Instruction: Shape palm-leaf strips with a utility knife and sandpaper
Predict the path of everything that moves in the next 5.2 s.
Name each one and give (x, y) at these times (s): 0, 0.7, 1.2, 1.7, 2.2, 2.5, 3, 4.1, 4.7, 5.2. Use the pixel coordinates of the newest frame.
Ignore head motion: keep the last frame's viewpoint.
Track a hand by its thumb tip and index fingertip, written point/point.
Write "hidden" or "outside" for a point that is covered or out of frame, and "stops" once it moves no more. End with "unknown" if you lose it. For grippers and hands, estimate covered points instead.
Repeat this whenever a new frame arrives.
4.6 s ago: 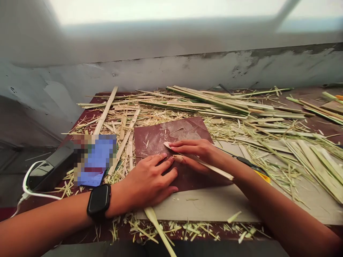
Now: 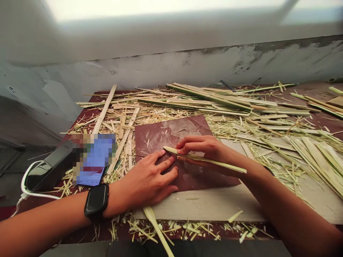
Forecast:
tapered pale palm-leaf strip: (204, 160) (205, 149) (205, 160) (198, 170) (201, 178) (195, 172) (196, 178) (208, 195) (189, 169) (223, 211)
left hand: (178, 189)/(176, 171) (176, 188)/(177, 172) (177, 188)/(176, 171) (178, 188)/(175, 172) (176, 189)/(172, 170) (175, 190)/(174, 166) (174, 192)/(172, 167) (174, 194)/(169, 164) stops
right hand: (182, 160)/(179, 161) (179, 146)/(179, 152) (180, 156)/(177, 158) (174, 162)/(172, 157) (178, 169)/(175, 161) (175, 165)/(173, 158) (177, 167)/(177, 163) (187, 178)/(186, 175) (173, 161)/(172, 157) (200, 187)/(199, 187)

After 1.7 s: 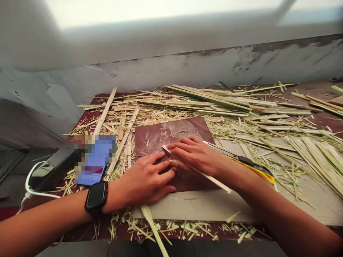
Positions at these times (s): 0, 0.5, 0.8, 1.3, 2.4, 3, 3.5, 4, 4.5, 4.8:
tapered pale palm-leaf strip: (196, 170) (200, 179) (194, 172) (195, 178) (207, 195) (188, 169) (221, 211) (182, 158) (213, 188) (215, 197)
left hand: (176, 188)/(175, 172) (175, 189)/(172, 170) (174, 190)/(173, 167) (173, 192)/(171, 168) (173, 193)/(168, 164) stops
right hand: (173, 163)/(171, 158) (177, 169)/(175, 162) (174, 165)/(172, 159) (176, 167)/(176, 164) (186, 179)/(186, 175) (172, 162)/(171, 157) (198, 188)/(198, 188) (166, 153)/(166, 151) (187, 175)/(182, 169) (191, 186)/(182, 166)

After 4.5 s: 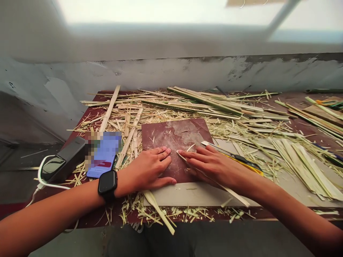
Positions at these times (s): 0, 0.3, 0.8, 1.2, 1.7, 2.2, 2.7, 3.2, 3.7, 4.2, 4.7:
tapered pale palm-leaf strip: (212, 179) (213, 187) (188, 157) (200, 175) (194, 169) (194, 173) (207, 187) (188, 162) (217, 195) (189, 162) (216, 193)
right hand: (189, 169)/(184, 164) (193, 178)/(185, 161) (175, 157)/(167, 143) (185, 174)/(176, 153) (180, 168)/(172, 149) (180, 173)/(174, 152) (189, 181)/(179, 160) (176, 162)/(169, 147) (198, 188)/(186, 165) (176, 161)/(170, 147) (196, 187)/(183, 161)

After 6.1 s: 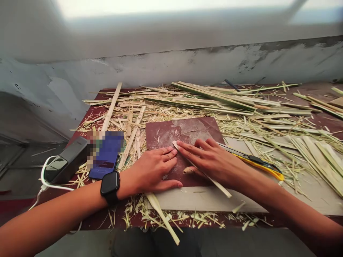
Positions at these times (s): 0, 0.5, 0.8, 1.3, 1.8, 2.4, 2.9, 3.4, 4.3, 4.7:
tapered pale palm-leaf strip: (201, 170) (225, 203) (209, 179) (214, 189) (204, 172) (225, 204) (199, 170) (224, 194) (222, 199) (197, 171)
right hand: (186, 168)/(177, 149) (204, 194)/(193, 168) (192, 176)/(183, 154) (196, 185)/(186, 159) (189, 170)/(180, 149) (205, 195)/(193, 168) (184, 167)/(176, 148) (200, 186)/(188, 161) (199, 189)/(187, 165) (184, 170)/(178, 150)

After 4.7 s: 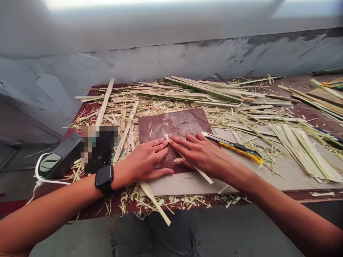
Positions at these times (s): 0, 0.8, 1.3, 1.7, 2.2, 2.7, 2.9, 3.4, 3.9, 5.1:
tapered pale palm-leaf strip: (188, 160) (186, 157) (207, 186) (189, 158) (200, 174) (199, 170) (212, 186) (188, 157) (194, 165) (187, 125)
left hand: (174, 173)/(170, 149) (174, 173)/(168, 151) (173, 173)/(169, 151) (174, 173)/(169, 150) (173, 174)/(169, 152) (174, 173)/(169, 151) (173, 173)/(169, 152) (173, 172)/(168, 151) (173, 173)/(169, 151) (162, 142)/(157, 132)
right hand: (176, 160)/(170, 142) (176, 154)/(168, 138) (189, 175)/(182, 156) (176, 156)/(172, 141) (185, 167)/(177, 150) (184, 167)/(176, 149) (193, 180)/(183, 159) (177, 155)/(168, 142) (182, 164)/(172, 146) (192, 114)/(189, 117)

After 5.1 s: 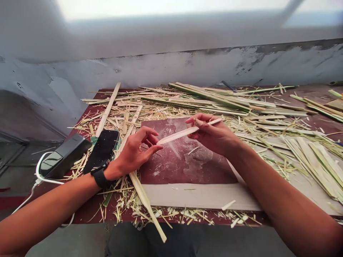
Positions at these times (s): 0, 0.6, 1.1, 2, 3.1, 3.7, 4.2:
tapered pale palm-leaf strip: (189, 131) (191, 135) (164, 110) (172, 117) (163, 153) (155, 150) (156, 151)
reddish-brown sandpaper sheet: (181, 150) (181, 150) (183, 143) (176, 129) stops
yellow and black utility knife: (240, 159) (240, 159) (240, 159) (240, 159) (240, 159) (233, 152) (235, 151)
left hand: (162, 148)/(158, 137) (167, 153)/(164, 140) (158, 134)/(148, 129) (169, 147)/(158, 143) (164, 154)/(170, 139) (158, 151)/(158, 144) (159, 154)/(157, 150)
right hand: (194, 121)/(191, 124) (202, 117)/(190, 127) (181, 144)/(169, 127) (180, 140)/(173, 117) (188, 137)/(172, 150) (218, 151)/(219, 144) (224, 151)/(219, 144)

